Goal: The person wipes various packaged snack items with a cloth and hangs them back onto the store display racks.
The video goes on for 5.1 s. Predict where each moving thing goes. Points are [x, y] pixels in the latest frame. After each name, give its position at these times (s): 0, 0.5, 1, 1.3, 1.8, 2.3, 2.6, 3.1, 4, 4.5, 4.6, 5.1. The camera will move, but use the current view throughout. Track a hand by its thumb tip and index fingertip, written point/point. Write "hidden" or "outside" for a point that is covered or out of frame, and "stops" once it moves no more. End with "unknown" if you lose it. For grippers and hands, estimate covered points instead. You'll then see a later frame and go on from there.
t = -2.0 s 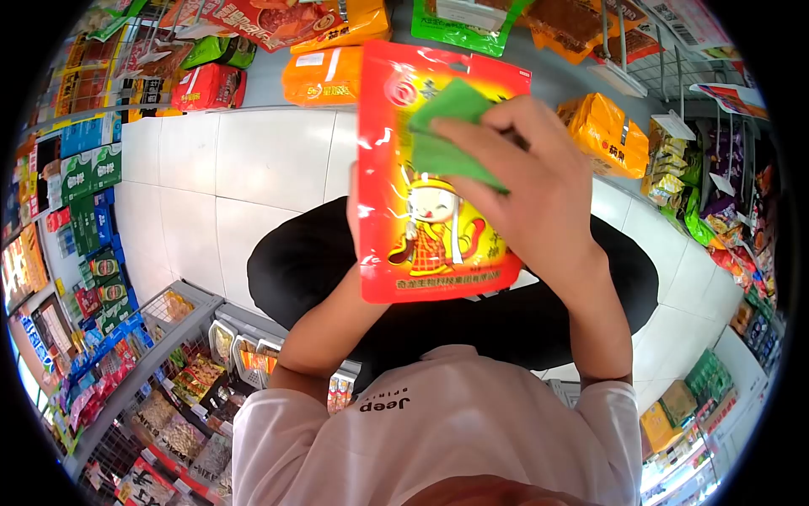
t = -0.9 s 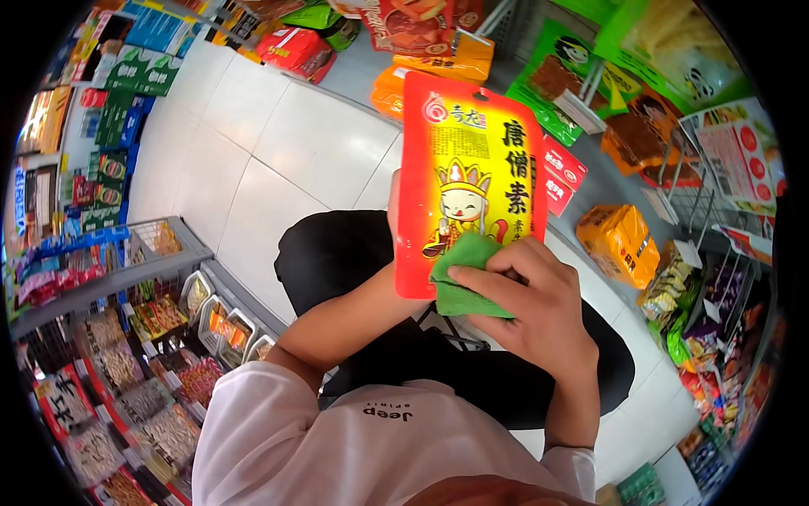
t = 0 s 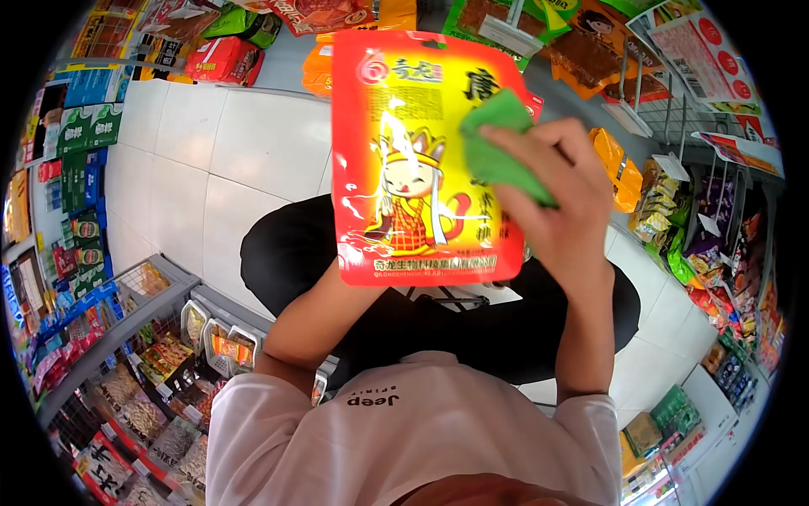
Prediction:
red and yellow snack packet: hidden hidden hidden hidden [447, 170] [544, 184] [521, 181] [511, 185] [519, 224] [524, 194] [521, 192] [520, 185]
green cleaning cloth: [503, 149] [432, 215] [559, 147] [443, 207] [491, 190] [632, 139] [649, 190] [527, 157] [549, 150] [532, 155] [575, 146] [584, 143]
right hand: [499, 188]/[493, 137] [441, 248]/[428, 213] [539, 163]/[552, 117] [445, 247]/[434, 199] [481, 187]/[483, 141] [610, 135]/[602, 113] [654, 146]/[648, 124] [529, 199]/[524, 144] [541, 179]/[545, 130] [538, 193]/[534, 141] [560, 170]/[572, 122] [571, 163]/[581, 121]

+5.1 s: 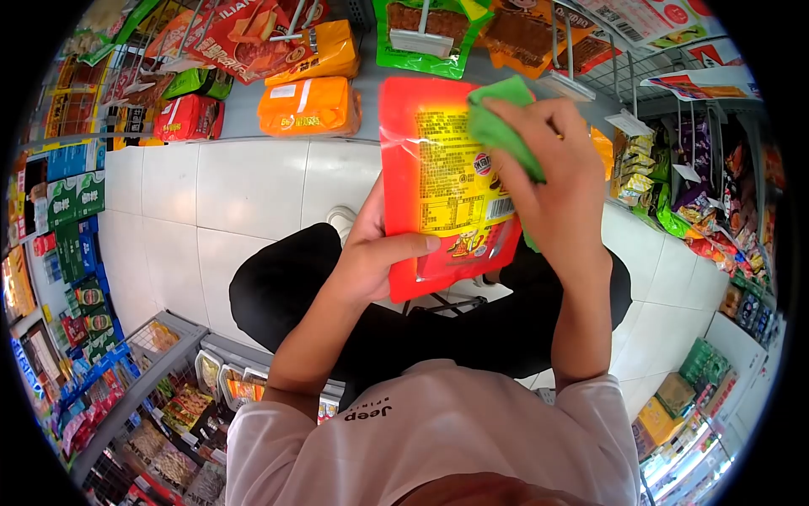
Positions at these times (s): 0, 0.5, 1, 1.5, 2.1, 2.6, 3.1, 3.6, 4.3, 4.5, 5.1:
red and yellow snack packet: [455, 187] [458, 190] [447, 188] [426, 172] [383, 158] [398, 177] [393, 167] [417, 186] [379, 187] [378, 179] [392, 187]
green cleaning cloth: [506, 129] [550, 150] [499, 144] [398, 203] [391, 228] [493, 175] [441, 200] [493, 143] [444, 227] [396, 245] [470, 195]
left hand: [436, 246]/[426, 154] [433, 256]/[431, 164] [427, 231]/[424, 154] [343, 163]/[406, 144] [308, 162]/[354, 130] [324, 166]/[371, 139] [321, 165]/[366, 135] [326, 168]/[373, 143] [317, 174]/[358, 151] [318, 173]/[361, 147] [332, 173]/[377, 150]
right hand: [498, 153]/[495, 108] [541, 123]/[545, 90] [481, 160]/[483, 112] [422, 232]/[401, 206] [413, 266]/[384, 229] [474, 159]/[474, 123] [447, 231]/[437, 191] [498, 170]/[484, 130] [438, 225]/[432, 190] [395, 257]/[386, 219] [463, 181]/[462, 148]

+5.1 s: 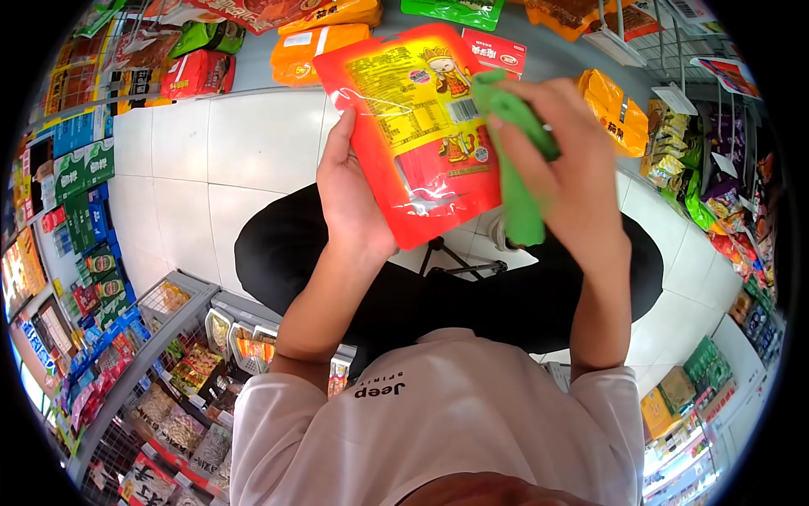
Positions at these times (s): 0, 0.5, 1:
red and yellow snack packet: [420, 133] [437, 133] [420, 126]
green cleaning cloth: [514, 145] [489, 158] [503, 169]
left hand: [350, 114]/[403, 91] [408, 129]/[418, 98] [420, 124]/[427, 102]
right hand: [506, 129]/[507, 92] [476, 123]/[480, 94] [510, 101]/[484, 100]

